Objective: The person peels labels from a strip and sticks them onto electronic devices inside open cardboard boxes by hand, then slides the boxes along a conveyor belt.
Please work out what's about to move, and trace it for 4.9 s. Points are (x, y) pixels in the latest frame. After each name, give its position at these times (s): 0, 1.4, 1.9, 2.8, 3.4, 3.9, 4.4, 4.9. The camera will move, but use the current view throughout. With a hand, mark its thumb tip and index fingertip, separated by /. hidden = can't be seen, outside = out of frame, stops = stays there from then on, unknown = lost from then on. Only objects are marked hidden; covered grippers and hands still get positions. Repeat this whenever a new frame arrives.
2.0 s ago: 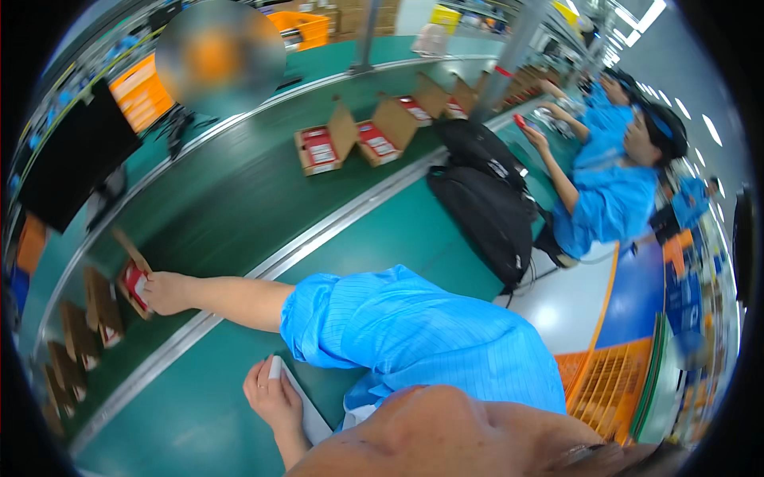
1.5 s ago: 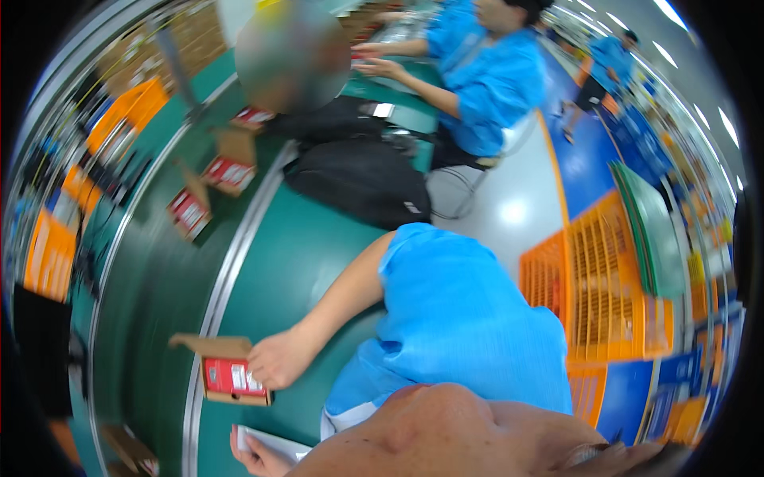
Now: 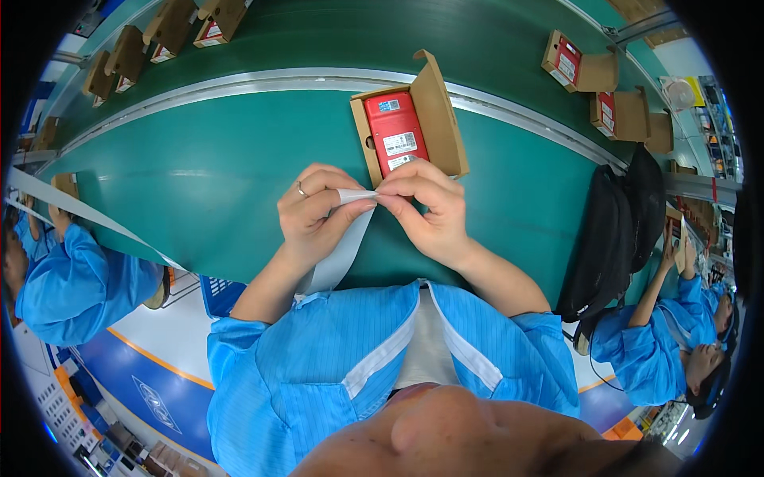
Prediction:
white label backing strip: (340, 248) (331, 253) (324, 252) (301, 231) (295, 222) (311, 236) (333, 248) (334, 246)
open cardboard box with red device: (403, 131) (402, 119) (403, 114) (554, 46) stops
open cardboard box with red device: (220, 20) (220, 20) (220, 20) (220, 20) (301, 29) (401, 136) stops
left hand: (372, 206)/(360, 199) (375, 189)/(373, 186) (373, 184)/(379, 172) (313, 162)/(319, 148) (310, 154)/(313, 143) (358, 196)/(347, 185) (375, 216)/(365, 208) (370, 212)/(351, 203)
right hand: (381, 198)/(383, 192) (414, 139)/(417, 137) (411, 145)/(415, 137) (284, 88)/(280, 72) (338, 68)/(332, 64) (366, 207)/(363, 179) (382, 207)/(381, 188) (378, 199)/(380, 195)

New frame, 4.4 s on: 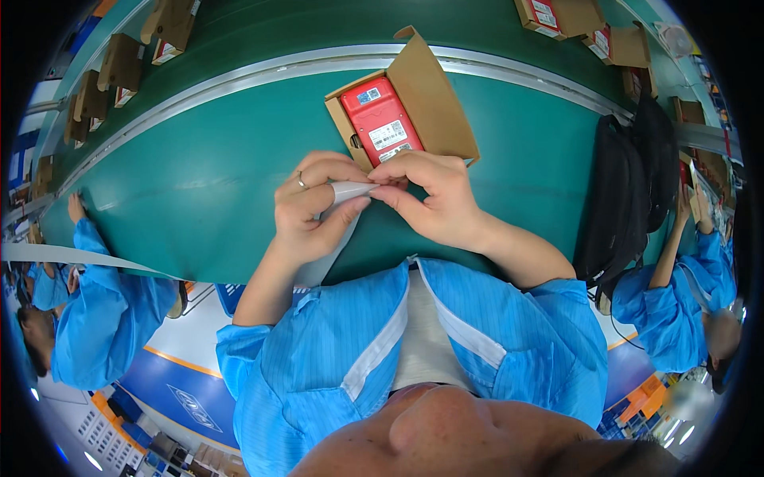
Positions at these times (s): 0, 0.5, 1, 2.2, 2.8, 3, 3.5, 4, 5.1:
white label backing strip: (332, 244) (332, 242) (328, 245) (324, 259) (323, 250) (343, 230) (302, 213) (318, 225) (299, 250)
open cardboard box with red device: (388, 117) (388, 117) (388, 117) (394, 120) (394, 117) (417, 105) (474, 0) (562, 16) (562, 16)
open cardboard box with red device: (171, 27) (171, 27) (171, 27) (171, 27) (171, 27) (171, 27) (171, 27) outside (364, 118)
small clear label: hidden hidden (361, 190) (392, 138) (385, 140) hidden hidden hidden hidden
left hand: (371, 203)/(359, 197) (365, 200)/(344, 194) (366, 201)/(342, 194) (374, 185)/(371, 175) (366, 182)/(364, 170) (363, 172)/(368, 159) (295, 146)/(301, 131) (321, 149)/(322, 137) (330, 187)/(324, 183)
right hand: (377, 193)/(372, 174) (370, 186)/(372, 182) (367, 196)/(366, 186) (401, 119)/(407, 118) (406, 136)/(407, 129) (399, 145)/(402, 134) (483, 49)/(480, 39) (253, 41)/(240, 33) (402, 228)/(379, 203)

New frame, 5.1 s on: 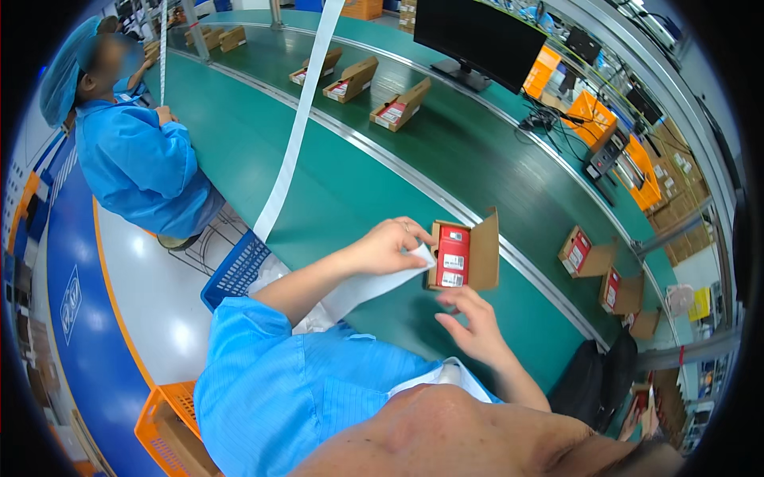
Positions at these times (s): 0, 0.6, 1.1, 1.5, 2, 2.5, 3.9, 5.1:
white label backing strip: (364, 286) (330, 292) (363, 300) (379, 291) (352, 312) (368, 315) (396, 278) (428, 289)
left hand: (420, 267)/(417, 263) (391, 258)/(393, 252) (434, 265)/(436, 265) (427, 262)/(427, 261) (404, 284)/(400, 282) (392, 297)/(392, 294) (425, 257)/(424, 250) (422, 290)/(424, 282)
right hand: (441, 318)/(441, 294) (399, 368)/(406, 362) (425, 293)/(430, 261) (409, 299)/(418, 276) (352, 370)/(343, 363) (398, 301)/(400, 287) (433, 257)/(437, 251) (465, 252)/(466, 252)

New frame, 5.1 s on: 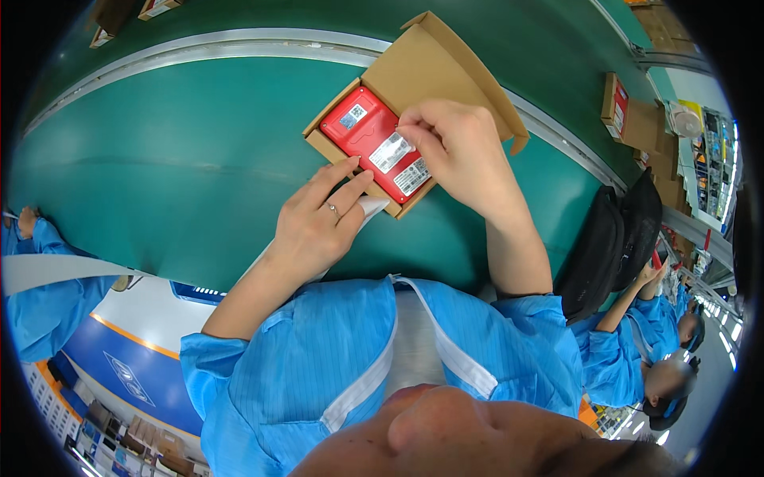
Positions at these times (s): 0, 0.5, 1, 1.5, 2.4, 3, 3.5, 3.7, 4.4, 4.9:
white label backing strip: (370, 209) (361, 204) (360, 205) (321, 252) (296, 259) (291, 272) (299, 281) (297, 284) (293, 246) (361, 191)
open cardboard box with red device: (388, 137) (395, 133) (395, 136) (400, 131) (632, 117) stops
open cardboard box with red device: (161, 6) (161, 6) (161, 6) (161, 6) outside (390, 136) (391, 132) (391, 132) (391, 132) (402, 128)
left hand: (362, 212)/(360, 201) (363, 204)/(350, 199) (358, 205)/(346, 199) (361, 195)/(347, 194) (307, 192)/(283, 209) (338, 205)/(331, 194) (351, 221)/(349, 211) (350, 220)/(350, 209) (313, 204)/(315, 196) (366, 199)/(359, 186)
right hand: (407, 129)/(409, 124) (405, 133)/(406, 133) (406, 135)/(405, 134) (416, 151)/(418, 132) (326, 28)/(323, 11) (387, 208)/(383, 196) (363, 208)/(362, 199) (362, 208)/(361, 200) (367, 265)/(365, 270) (409, 130)/(410, 130)

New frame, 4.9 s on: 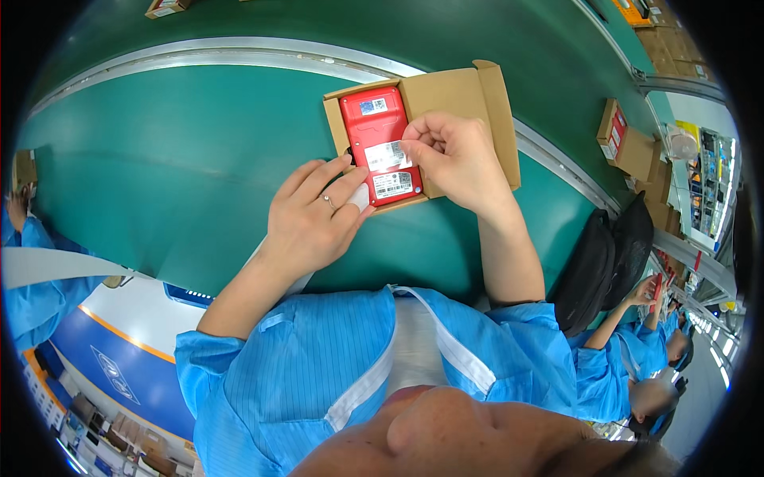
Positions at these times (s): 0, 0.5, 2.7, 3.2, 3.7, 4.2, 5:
white label backing strip: (356, 200) (353, 200) (269, 308) (281, 283) (281, 283) (292, 280) (334, 214)
open cardboard box with red device: (400, 141) (397, 140) (626, 125) stops
open cardboard box with red device: (168, 6) (168, 6) (168, 6) (168, 6) (168, 6) (372, 146) (370, 148)
small clear label: hidden hidden hidden hidden (308, 225) (356, 162) (354, 164)
left hand: (360, 209)/(355, 196) (358, 209)/(345, 204) (326, 252)/(312, 245) (303, 230)/(297, 222) (307, 231)/(295, 217) (338, 221)/(333, 206) (342, 222)/(322, 223)
right hand: (406, 144)/(407, 144) (402, 143)/(402, 141) (321, 244)/(319, 233) (310, 224)/(308, 211) (321, 219)/(322, 219) (376, 149)/(376, 149) (370, 151)/(373, 153)

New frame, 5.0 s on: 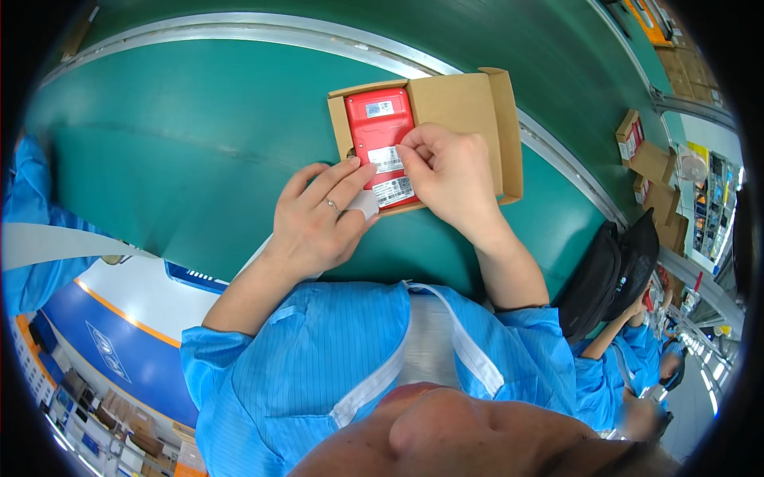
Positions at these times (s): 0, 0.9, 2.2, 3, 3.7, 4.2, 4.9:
white label backing strip: (362, 207) (294, 236) (298, 275) (323, 271) (354, 211) (356, 208) (324, 241)
open cardboard box with red device: (406, 145) (631, 146) stops
open cardboard box with red device: outside outside outside outside (393, 154) (387, 151) (437, 125)
small clear label: hidden hidden hidden (359, 216) (380, 168) (377, 166) (422, 128)
left hand: (368, 215)/(349, 215) (306, 180)/(305, 178) (357, 222)/(340, 221) (351, 222)/(351, 214) (355, 217)/(358, 202) (351, 215)/(356, 204) (340, 215)/(341, 205)
right hand: (403, 148)/(406, 150) (541, 140)/(552, 116) (353, 219)/(354, 207) (368, 218)/(371, 211) (397, 153)/(401, 150) (393, 152)/(399, 151) (440, 195)/(439, 186)

